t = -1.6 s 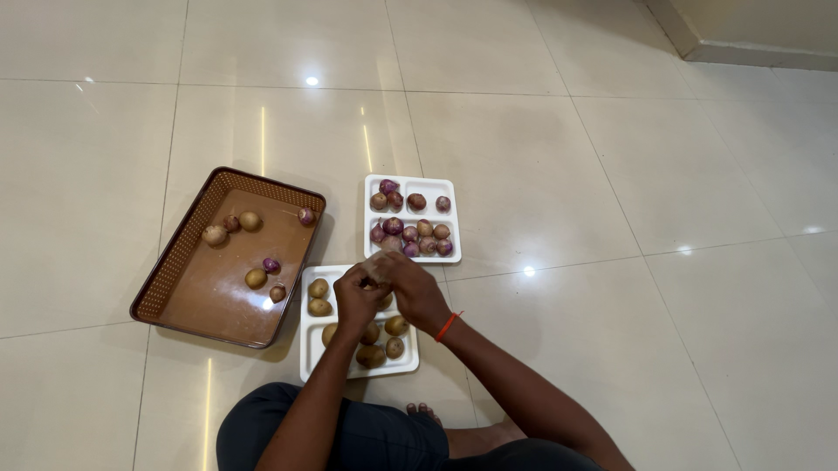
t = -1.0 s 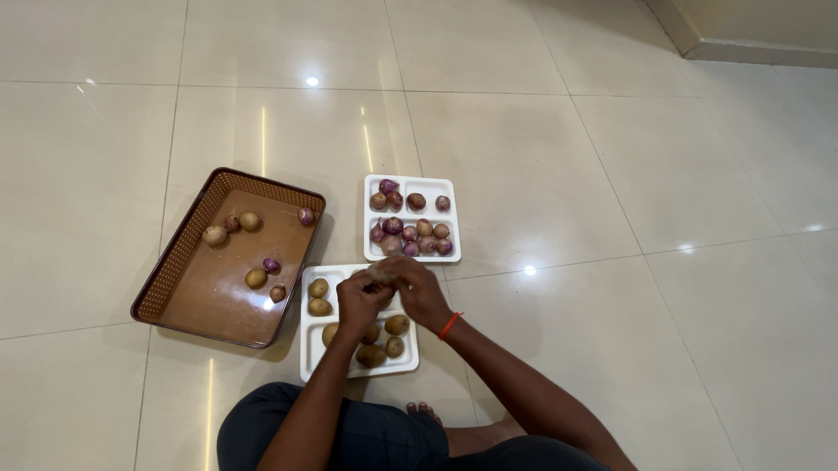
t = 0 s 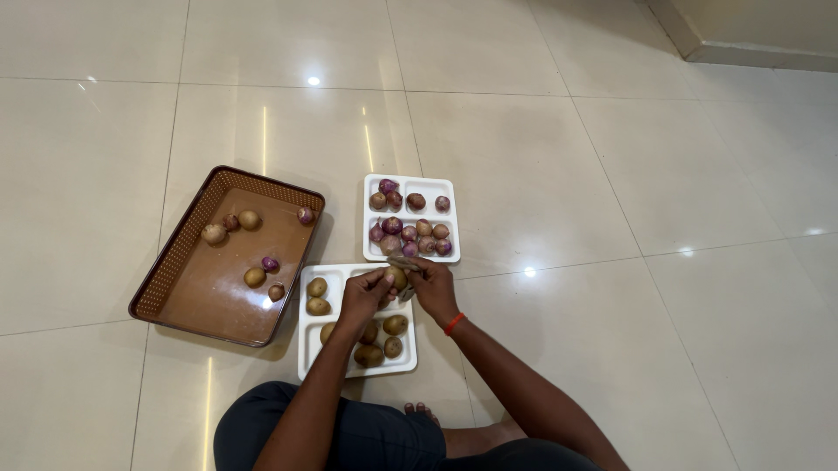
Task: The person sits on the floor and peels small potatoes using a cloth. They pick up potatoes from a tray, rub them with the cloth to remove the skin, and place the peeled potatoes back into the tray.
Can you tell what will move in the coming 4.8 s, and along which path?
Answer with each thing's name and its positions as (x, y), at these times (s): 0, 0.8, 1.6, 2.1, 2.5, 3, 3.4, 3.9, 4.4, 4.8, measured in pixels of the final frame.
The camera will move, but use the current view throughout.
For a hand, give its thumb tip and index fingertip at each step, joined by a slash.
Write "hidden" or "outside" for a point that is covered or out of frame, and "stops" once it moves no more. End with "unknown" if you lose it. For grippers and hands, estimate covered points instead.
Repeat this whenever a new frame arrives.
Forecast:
grey-brown cloth: (406, 270) (413, 284) (393, 274) (394, 288) (405, 294) (396, 272) (386, 269) (410, 291) (397, 272) (396, 292)
small yellow potato: (394, 277) (371, 265) (394, 284) (371, 267) (401, 273) (398, 287) (384, 280) (399, 277) (398, 285) (378, 271)
left hand: (390, 276)/(397, 273) (365, 265)/(371, 263) (398, 285)/(400, 283) (365, 266)/(371, 264) (396, 283)/(394, 267) (399, 287)/(398, 300) (375, 274)/(383, 277) (403, 291)/(395, 273) (390, 279)/(401, 284) (371, 272)/(378, 270)
right hand: (407, 269)/(400, 256) (420, 278)/(416, 270) (404, 282)/(390, 268) (404, 292)/(393, 280) (415, 272)/(405, 267) (406, 277)/(389, 267) (403, 292)/(384, 280) (416, 276)/(406, 269) (410, 284)/(393, 268) (411, 295)/(398, 283)

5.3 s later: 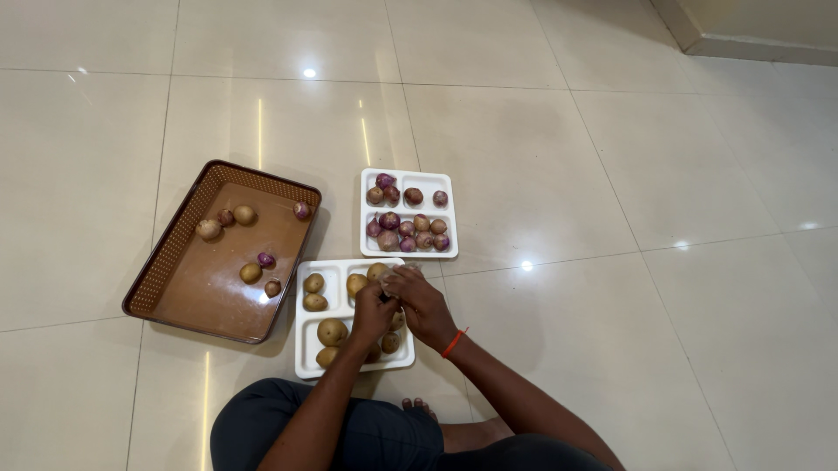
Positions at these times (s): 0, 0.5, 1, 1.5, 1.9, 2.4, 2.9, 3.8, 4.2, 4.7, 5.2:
grey-brown cloth: (390, 279) (405, 274) (400, 277) (399, 279) (421, 284) (410, 289) (417, 281) (395, 285) (427, 320) (465, 313) (457, 311)
small yellow potato: (386, 275) (399, 281) (400, 283) (406, 280) (410, 278) (401, 279) (395, 278) (391, 279) (389, 280) (319, 258) (336, 297)
left hand: (401, 295)/(400, 293) (390, 282)/(396, 276) (401, 295)/(407, 289) (400, 298)/(403, 293) (396, 289)/(389, 271) (403, 294)/(394, 269) (395, 295)/(388, 262) (390, 297)/(397, 290) (383, 290)/(377, 281) (308, 267)/(295, 257) (331, 301)/(322, 301)
right hand: (405, 297)/(386, 285) (399, 296)/(406, 262) (411, 299)/(400, 269) (407, 302)/(393, 277) (406, 293)/(409, 264) (406, 293)/(398, 282) (427, 280)/(414, 264) (410, 296)/(393, 283) (438, 316)/(424, 306) (477, 304)/(466, 295) (469, 304)/(457, 294)

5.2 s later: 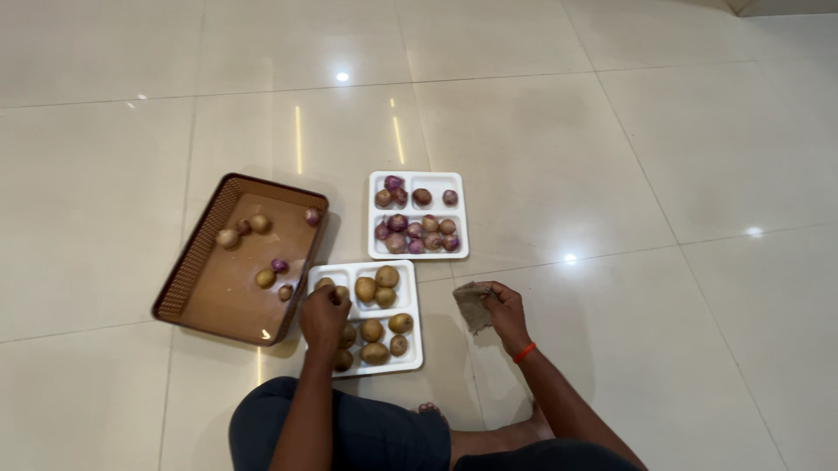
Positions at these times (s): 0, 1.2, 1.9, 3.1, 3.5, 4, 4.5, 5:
grey-brown cloth: (473, 305) (524, 374) (510, 377) (432, 270) (415, 272) (415, 270) (404, 288) (429, 271)
pale tan onion: (228, 238) (220, 237) (237, 230) (417, 277) (402, 276) (402, 276) (393, 265) (414, 277)
left hand: (347, 297)/(338, 297) (240, 247)/(233, 234) (252, 234)/(235, 230) (423, 291)/(416, 267) (404, 271)/(412, 271) (411, 276)/(414, 268) (387, 269)/(399, 267) (419, 282)/(417, 264)
right hand: (485, 297)/(472, 288) (537, 375)/(534, 336) (511, 369)/(507, 338) (435, 279)/(421, 264) (428, 282)/(413, 261) (433, 277)/(415, 257) (429, 303)/(402, 284) (434, 284)/(419, 259)

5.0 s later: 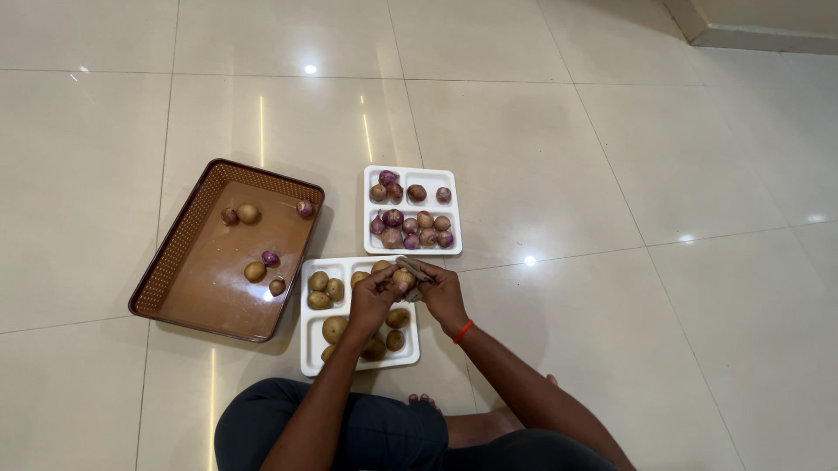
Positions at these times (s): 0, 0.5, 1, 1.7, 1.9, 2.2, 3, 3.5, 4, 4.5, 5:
grey-brown cloth: (415, 273) (410, 263) (405, 264) (401, 267) (404, 264) (398, 267) (409, 293) (415, 283) (388, 272) stops
pale tan onion: (403, 279) (398, 273) (396, 271) (382, 265) (385, 269) (392, 275) (397, 280) (399, 274) hidden hidden hidden
left hand: (405, 284)/(402, 265) (401, 280)/(395, 258) (398, 278)/(391, 254) (382, 267)/(380, 259) (386, 270)/(386, 260) (393, 275)/(396, 264) (394, 276)/(387, 264) (409, 288)/(392, 259) (394, 283)/(384, 259) (403, 286)/(395, 274) (401, 285)/(393, 261)
right hand: (420, 286)/(405, 261) (413, 275)/(399, 255) (410, 272)/(396, 251) (412, 273)/(397, 252) (408, 272)/(397, 253) (417, 276)/(397, 253) (414, 286)/(402, 277) (413, 283)/(404, 277) (405, 296)/(385, 282) (408, 287)/(385, 274) (415, 284)/(392, 271)

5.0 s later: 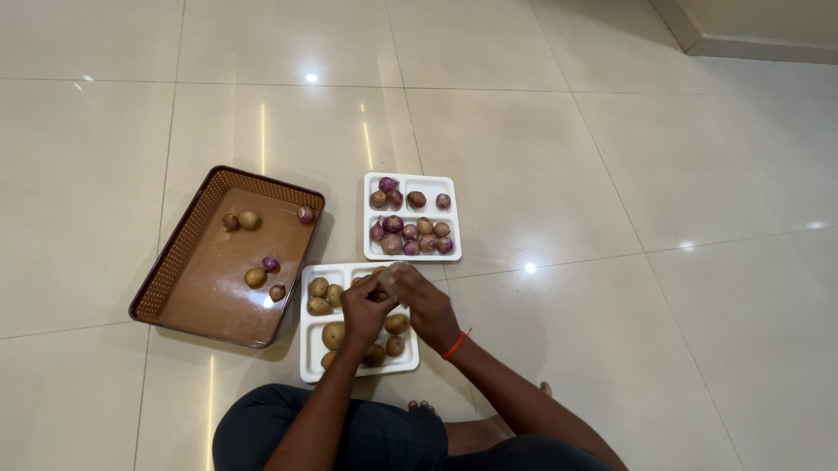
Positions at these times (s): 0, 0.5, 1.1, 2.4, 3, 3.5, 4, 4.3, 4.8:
right hand: (414, 292)/(391, 279) (420, 288)/(404, 264) (419, 287)/(402, 263) (406, 283)/(385, 270) (414, 284)/(399, 262) (412, 278)/(400, 259) (409, 287)/(391, 264) (402, 292)/(381, 287) (401, 294)/(378, 284)

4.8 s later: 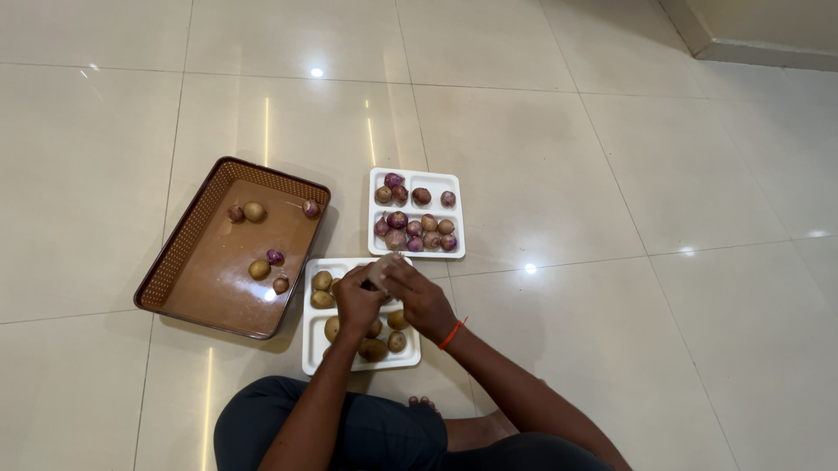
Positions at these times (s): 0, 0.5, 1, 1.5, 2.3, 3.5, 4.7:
grey-brown cloth: (382, 271) (411, 272) (400, 265) (397, 261) (387, 273) (389, 273) (407, 265)
left hand: (391, 288)/(382, 265) (402, 279)/(390, 253) (404, 286)/(396, 268) (404, 285)/(391, 262) (394, 284)/(389, 272) (406, 293)/(396, 283) (407, 285)/(393, 254)
right hand: (405, 288)/(382, 277) (419, 276)/(410, 266) (417, 280)/(402, 256) (416, 279)/(399, 256) (410, 293)/(387, 285) (413, 291)/(390, 279) (418, 276)/(403, 251)

